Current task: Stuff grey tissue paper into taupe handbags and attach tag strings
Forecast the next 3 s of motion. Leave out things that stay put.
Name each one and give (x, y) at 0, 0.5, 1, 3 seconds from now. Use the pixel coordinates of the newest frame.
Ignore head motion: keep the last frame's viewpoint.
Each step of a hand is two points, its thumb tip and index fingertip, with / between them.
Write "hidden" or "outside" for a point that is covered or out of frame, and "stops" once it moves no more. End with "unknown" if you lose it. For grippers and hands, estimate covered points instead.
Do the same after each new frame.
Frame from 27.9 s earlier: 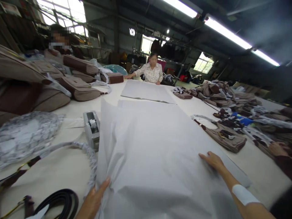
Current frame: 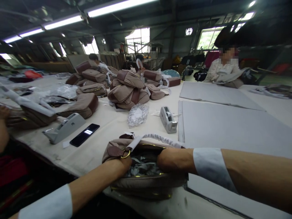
taupe handbag with wrapped handle: (144, 170) (142, 166) (139, 161) (146, 167)
grey tissue paper sheet: (145, 167) (147, 175) stops
coiled dark leather strap: (126, 137) (126, 137) (130, 136) (134, 157)
right hand: (165, 168)/(169, 171) (140, 164)/(145, 165) (138, 140)/(131, 138) (179, 123)/(174, 121)

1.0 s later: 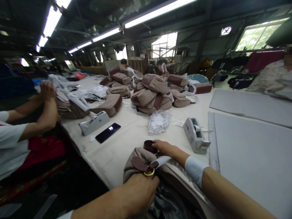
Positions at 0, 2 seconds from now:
taupe handbag with wrapped handle: (162, 186) (179, 209)
coiled dark leather strap: (150, 147) (166, 193)
left hand: (152, 193)/(156, 192) (159, 207)/(169, 203)
right hand: (159, 153)/(152, 148) (229, 152)/(217, 146)

